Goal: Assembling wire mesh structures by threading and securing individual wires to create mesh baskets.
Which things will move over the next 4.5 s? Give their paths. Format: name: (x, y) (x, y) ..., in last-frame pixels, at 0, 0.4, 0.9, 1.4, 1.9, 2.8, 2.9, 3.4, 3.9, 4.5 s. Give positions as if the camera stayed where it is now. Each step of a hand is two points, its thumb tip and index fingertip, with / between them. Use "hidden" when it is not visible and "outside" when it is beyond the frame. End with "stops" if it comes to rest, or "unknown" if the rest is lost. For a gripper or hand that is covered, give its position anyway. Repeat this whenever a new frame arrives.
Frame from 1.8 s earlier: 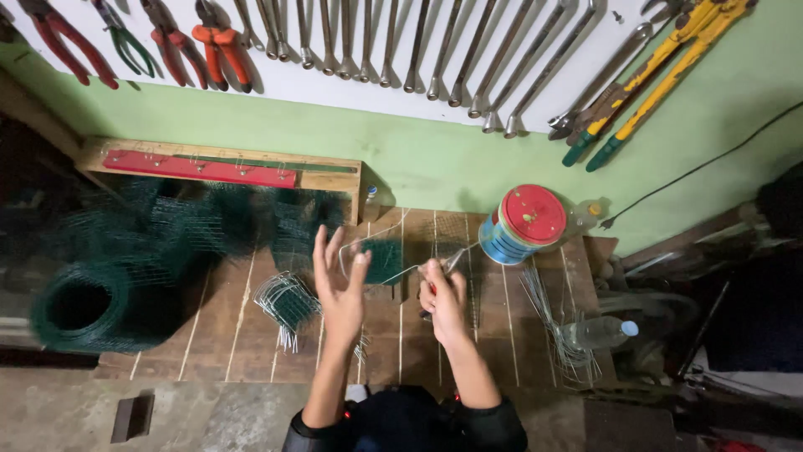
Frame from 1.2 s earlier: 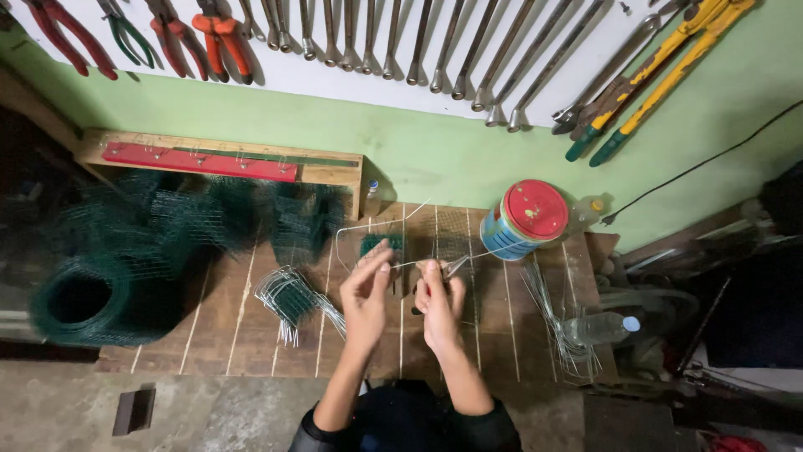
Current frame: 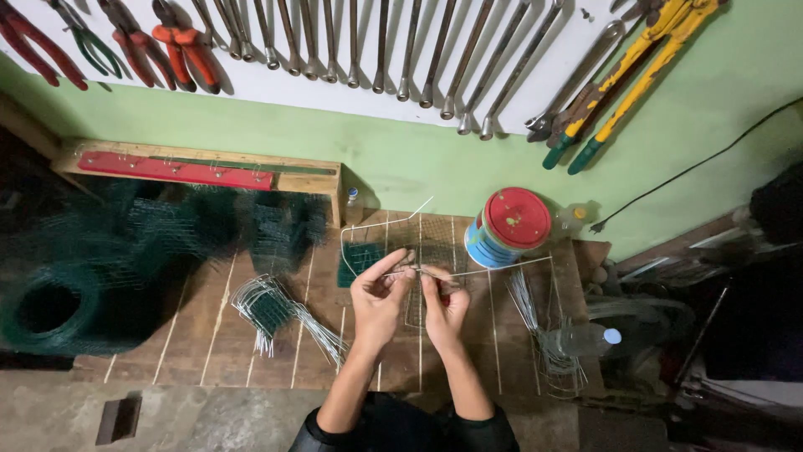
small red-handled pliers: (445, 290) (444, 294) (446, 285) (422, 282) (417, 285) (447, 259) (446, 257) (418, 278) (443, 262) (438, 280)
left hand: (411, 274)/(406, 252) (410, 278)/(406, 256) (414, 275)/(413, 259) (392, 263)/(385, 245) (400, 269)/(396, 256) (401, 279)/(402, 255) (401, 278)/(402, 254) (401, 267)/(399, 254) (401, 273)/(400, 249) (408, 275)/(403, 254)
right hand: (426, 279)/(423, 269) (423, 279)/(424, 273) (425, 274)/(422, 273) (419, 279)/(408, 272) (414, 276)/(404, 294) (420, 279)/(433, 252) (419, 276)/(432, 251) (415, 271)/(406, 270) (415, 277)/(427, 256) (422, 276)/(427, 282)

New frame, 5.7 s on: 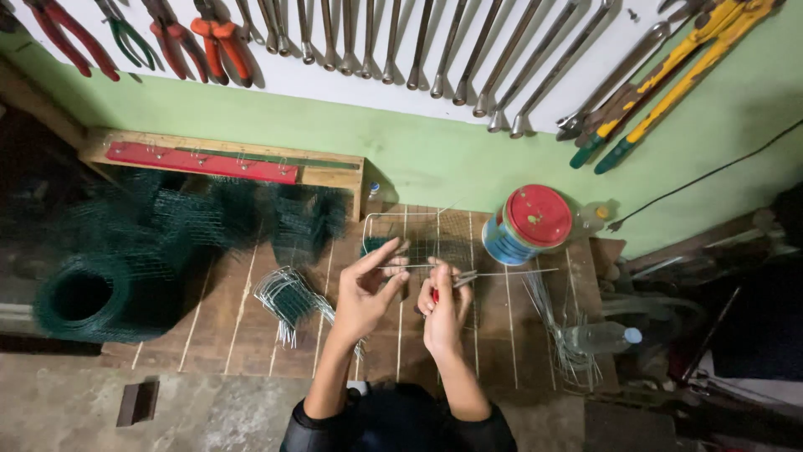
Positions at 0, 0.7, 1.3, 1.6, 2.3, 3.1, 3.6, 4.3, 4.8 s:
small wire mesh piece: (404, 241) (394, 246) (389, 243) (389, 243) (389, 259) (390, 243) stops
small red-handled pliers: (445, 288) (433, 295) (430, 288) (411, 282) (408, 285) (417, 264) (415, 272) (419, 271) (422, 279)
left hand: (405, 277)/(397, 239) (397, 285)/(383, 246) (387, 272)/(381, 246) (391, 271)/(385, 248) (386, 276)/(393, 260) (385, 275)/(382, 245) (387, 272)/(383, 251) (385, 275)/(385, 249) (391, 281)/(388, 253)
right hand: (446, 267)/(431, 267) (432, 277)/(416, 275) (435, 271)/(422, 256) (407, 279)/(401, 281) (408, 273)/(398, 288) (399, 271)/(406, 252) (400, 269)/(401, 261) (397, 279)/(407, 259) (403, 280)/(415, 272)

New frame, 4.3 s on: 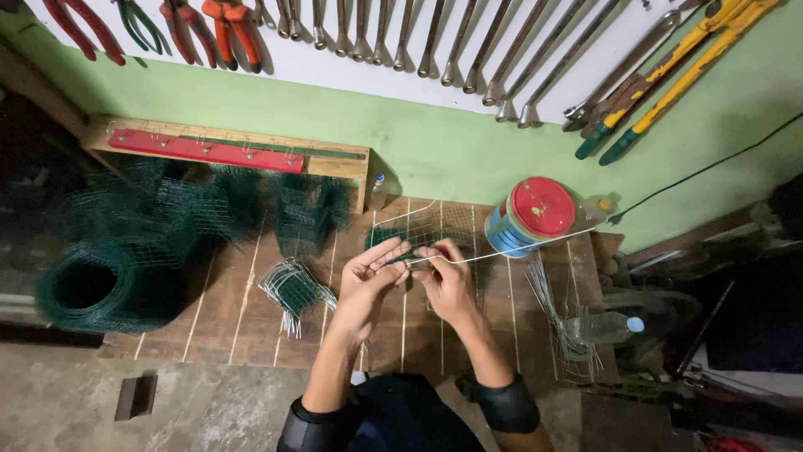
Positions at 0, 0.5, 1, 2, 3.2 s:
small wire mesh piece: (409, 240) (406, 239) (392, 234) (426, 236) (454, 245)
small red-handled pliers: (433, 262) (435, 271) (429, 271) (483, 256) (496, 267)
left hand: (398, 266)/(398, 240) (404, 272)/(401, 244) (399, 263)/(386, 237) (408, 254)/(398, 248) (449, 270)/(435, 256)
right hand: (411, 270)/(420, 251) (416, 271)/(427, 264) (412, 271)/(423, 257) (468, 256)/(466, 240) (475, 261)/(480, 275)

